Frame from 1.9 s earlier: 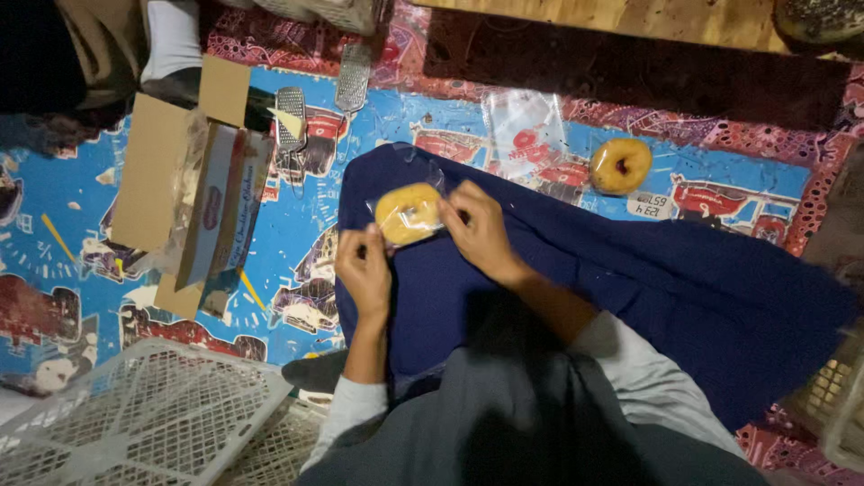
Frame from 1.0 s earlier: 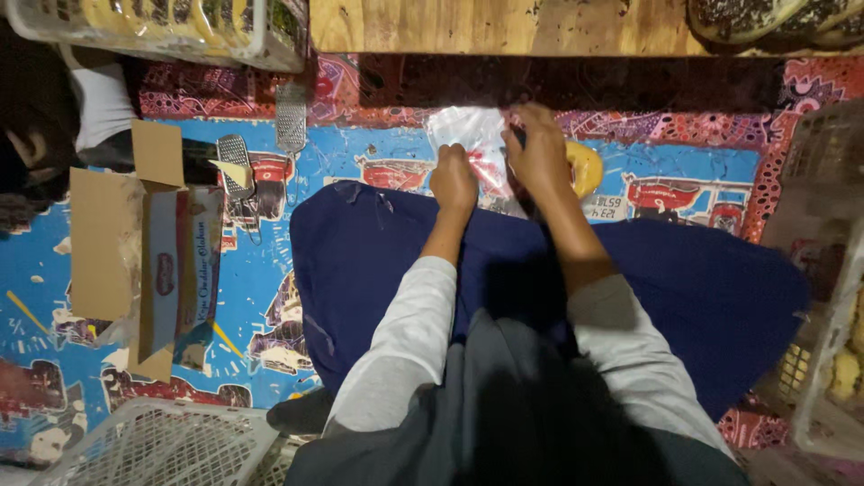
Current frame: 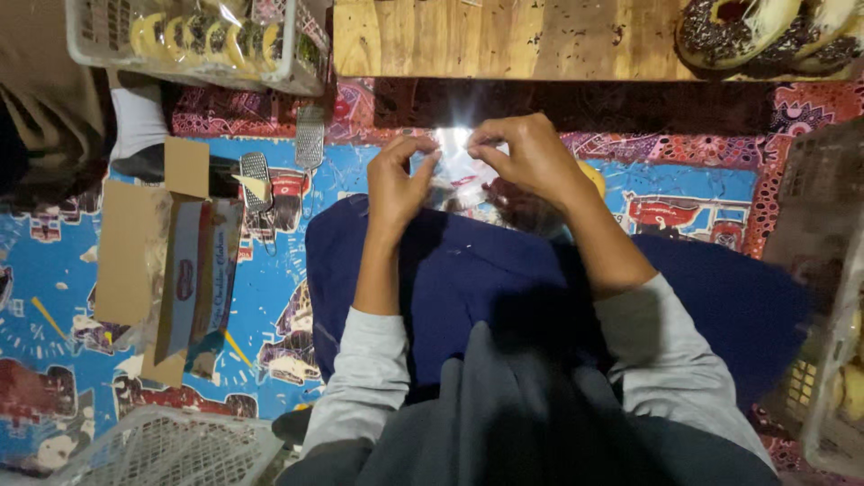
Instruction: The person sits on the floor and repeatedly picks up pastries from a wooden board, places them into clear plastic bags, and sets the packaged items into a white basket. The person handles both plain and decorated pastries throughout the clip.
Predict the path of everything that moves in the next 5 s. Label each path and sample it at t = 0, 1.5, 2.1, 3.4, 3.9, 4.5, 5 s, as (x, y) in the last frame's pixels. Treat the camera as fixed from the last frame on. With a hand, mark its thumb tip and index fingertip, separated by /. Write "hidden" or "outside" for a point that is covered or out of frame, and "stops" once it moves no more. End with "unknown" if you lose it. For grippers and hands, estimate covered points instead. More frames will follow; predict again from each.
donut with chocolate sprinkles and cheese: hidden (728, 16) (556, 101) (379, 307) (403, 288) (429, 238) (661, 158)
clear plastic bag with red logo: (456, 162) (544, 85) (564, 106) (378, 301) (399, 280) (429, 240) (658, 159)
left hand: (441, 158)/(431, 135) (490, 62)/(524, 51) (519, 102)/(561, 62) (337, 305)/(337, 288) (344, 266)/(362, 257) (403, 266)/(405, 272) (560, 202)/(553, 206)
right hand: (471, 151)/(468, 139) (703, 68)/outside (541, 147)/(614, 75) (424, 236)/(423, 214) (410, 244)/(395, 249) (464, 221)/(464, 216) (686, 155)/(685, 157)

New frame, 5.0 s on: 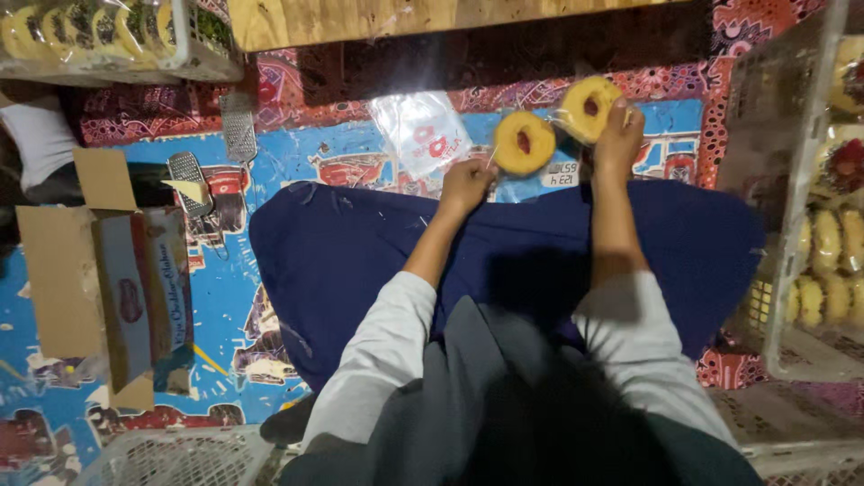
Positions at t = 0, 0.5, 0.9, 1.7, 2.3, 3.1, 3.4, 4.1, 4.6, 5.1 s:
donut with chocolate sprinkles and cheese: (524, 142) (414, 195) (328, 281) (313, 247) (544, 131) (556, 126) (528, 152) stops
donut with chocolate sprinkles and cheese: (591, 108) (589, 125) (589, 125) (589, 125) (589, 125) (465, 155) (392, 235) (246, 244) (321, 271) (462, 190)
clear plastic bag with red logo: (522, 143) (414, 198) (326, 277) (312, 247) (542, 134) (555, 126) (528, 152) stops
clear plastic bag with red logo: (589, 109) (588, 126) (588, 126) (588, 126) (588, 126) (464, 156) (393, 235) (250, 242) (327, 268) (462, 189)
left hand: (497, 168)/(493, 174) (376, 203)/(388, 202) (277, 277)/(289, 264) (285, 284)/(296, 299) (504, 158)/(498, 160) (458, 130)/(460, 127) (338, 204)/(339, 206) (180, 292)/(209, 296) (291, 299)/(299, 310) (429, 216)/(429, 222)
right hand: (613, 101)/(613, 103) (417, 218)/(417, 170) (332, 243)/(315, 238) (344, 228)/(363, 234) (578, 114)/(567, 109) (590, 99)/(580, 115) (448, 173)/(438, 154) (269, 225)/(290, 235) (372, 236)/(390, 232) (482, 159)/(474, 151)

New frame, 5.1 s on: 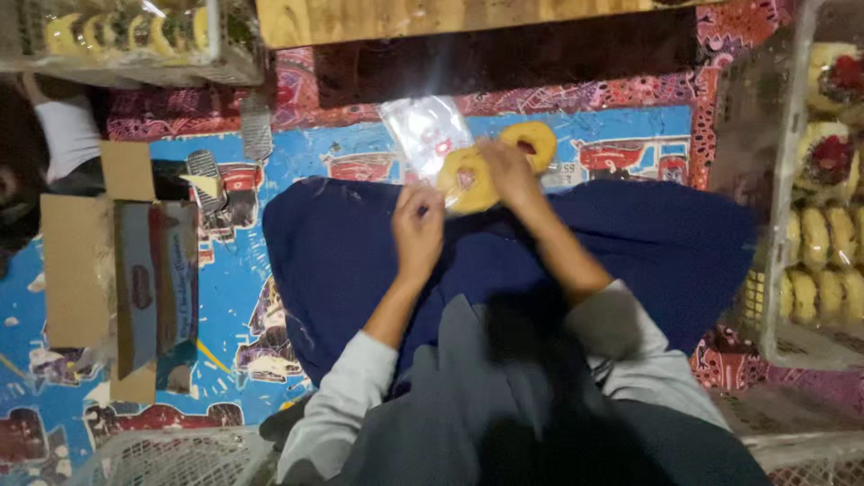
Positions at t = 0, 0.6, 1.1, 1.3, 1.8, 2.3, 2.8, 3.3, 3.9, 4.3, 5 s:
donut with chocolate sprinkles and cheese: (529, 146) (538, 140) (520, 143) (520, 143) (520, 143) (520, 143) (520, 143) (520, 143) (478, 142) (462, 162) (519, 66)
donut with chocolate sprinkles and cheese: (468, 180) (590, 118) (597, 110) (539, 112) (381, 130) (367, 130) (424, 48) outside stops
clear plastic bag with red logo: (529, 146) (534, 145) (533, 151) (533, 151) (533, 151) (533, 151) (533, 151) (533, 151) (485, 145) (482, 161) (402, 100)
clear plastic bag with red logo: (468, 180) (591, 118) (597, 109) (539, 117) (379, 137) (377, 142) (372, 57) (226, 191) (215, 204) stops
left hand: (437, 197)/(437, 204) (522, 165)/(501, 168) (502, 155)/(494, 158) (440, 136)/(495, 146) (323, 133)/(355, 97) (293, 138)/(350, 105) (326, 70)/(333, 66) (170, 199)/(158, 196) (412, 124)/(441, 111) (418, 131)/(451, 117) (335, 95)/(355, 86)
right hand: (488, 150)/(480, 144) (627, 93)/(637, 100) (604, 116)/(603, 112) (546, 144)/(533, 126) (416, 177)/(410, 155) (382, 152)/(371, 124) (462, 23)/(449, 38) (534, 98)/(542, 74) (516, 124)/(512, 122) (517, 148)/(520, 136) (572, 71)/(549, 69)

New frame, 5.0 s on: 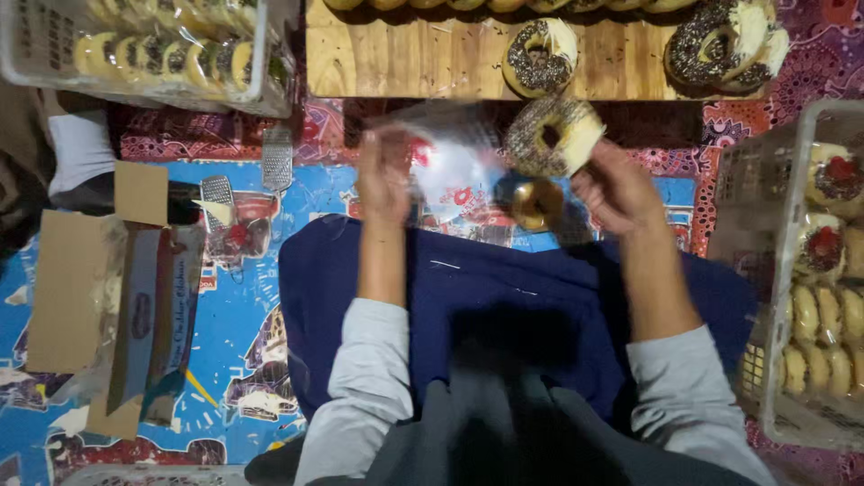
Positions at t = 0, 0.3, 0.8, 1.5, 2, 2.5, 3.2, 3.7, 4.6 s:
donut with chocolate sprinkles and cheese: (553, 136) (618, 59) (605, 76) stops
clear plastic bag with red logo: (432, 151) (318, 183) (246, 228) (240, 241) stops
stack of clear plastic bags with red logos: (456, 182) (456, 182) (456, 182) (441, 179) (438, 193) (352, 247) (282, 234) (327, 264) (365, 242)
left hand: (375, 140)/(394, 135) (276, 182)/(287, 175) (196, 229)/(173, 232) (383, 209)/(388, 200) (335, 213)/(350, 206) (311, 232)/(323, 218) (284, 256)/(276, 230) (287, 273)/(288, 257) (338, 246)/(332, 238)
right hand: (599, 146)/(577, 141) (659, 74)/(659, 66) (480, 184)/(492, 176) (469, 163)/(479, 146) (464, 185)/(461, 183) (378, 235)/(373, 228) (302, 289)/(285, 265) (346, 246)/(345, 247) (388, 234)/(386, 229)

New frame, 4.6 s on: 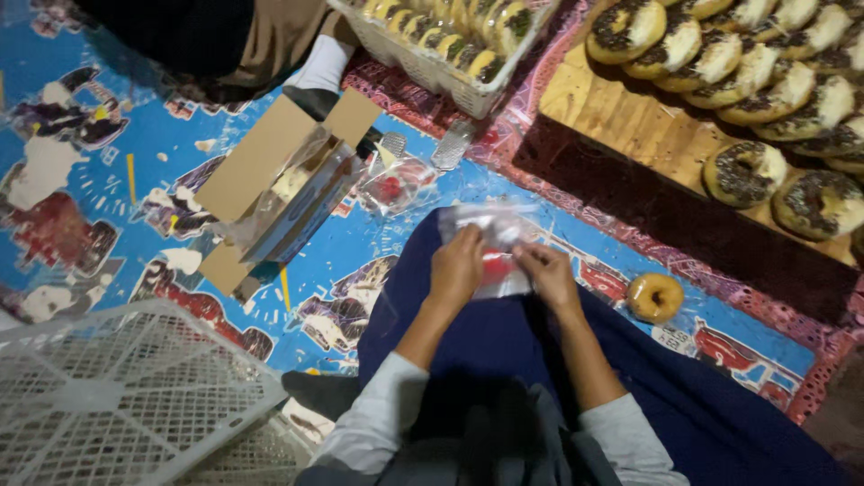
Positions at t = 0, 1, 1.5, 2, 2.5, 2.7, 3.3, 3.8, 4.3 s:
donut with chocolate sprinkles and cheese: (744, 174) (744, 174) (744, 174) (744, 174) (622, 229) (590, 210) (520, 275) (445, 346) (467, 319)
stack of clear plastic bags with red logos: (491, 251) (553, 249) stops
clear plastic bag with red logo: hidden (624, 237) (623, 216) (585, 201) (564, 183) (585, 196) (520, 271) (447, 343) (465, 313)
left hand: (481, 242)/(479, 233) (594, 261)/(607, 249) (579, 196)/(579, 186) (535, 175)/(558, 180) (510, 167)/(530, 158) (523, 179)/(563, 157) (498, 282)/(502, 268) (438, 302)/(447, 294) (444, 323)/(434, 303)
right hand: (516, 254)/(513, 249) (603, 264)/(613, 231) (712, 236)/(760, 186) (634, 201)/(720, 161) (612, 259)/(644, 228) (577, 252)/(618, 205) (531, 284)/(536, 269) (446, 333)/(437, 303) (483, 331)/(480, 300)

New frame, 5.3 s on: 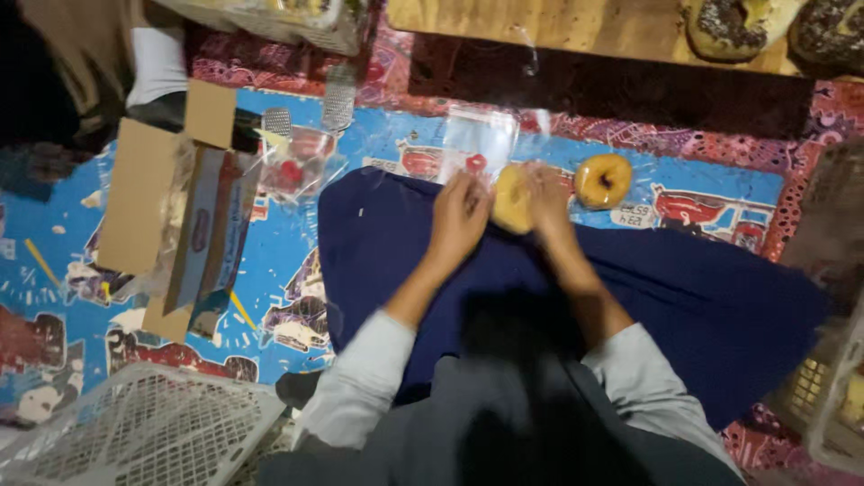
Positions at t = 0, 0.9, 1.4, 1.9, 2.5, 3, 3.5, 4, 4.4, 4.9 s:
donut with chocolate sprinkles and cheese: (736, 23) (736, 23) (736, 23) (736, 23) (736, 23) (670, 59) (547, 100) (583, 102) (600, 126) (572, 133)
donut with chocolate sprinkles and cheese: (514, 197) (629, 163) stops
clear plastic bag with red logo: (514, 197) (629, 164) (629, 164) (629, 164) (629, 164) (629, 164) (629, 164) hidden hidden hidden
clear plastic bag with red logo: hidden (504, 137) (526, 130) (547, 96) (582, 74) (516, 35) (534, 70) (577, 85) (602, 102) (559, 115)
left hand: (484, 194)/(474, 189) (486, 141)/(488, 136) (461, 116)/(457, 103) (571, 161)/(565, 161) (587, 17)/(578, 15) (463, 21)/outside (502, 77)/(524, 34) (597, 144)/(586, 114) (580, 201)/(583, 192) (553, 202)/(561, 188)
right hand: (535, 172)/(535, 164) (526, 125)/(559, 96) (549, 142)/(587, 93) (551, 158)/(561, 106) (642, 92)/(643, 74) (646, 81)/(699, 42) (526, 144)/(590, 77) (567, 138)/(621, 80) (576, 157)/(632, 108) (556, 166)/(607, 116)

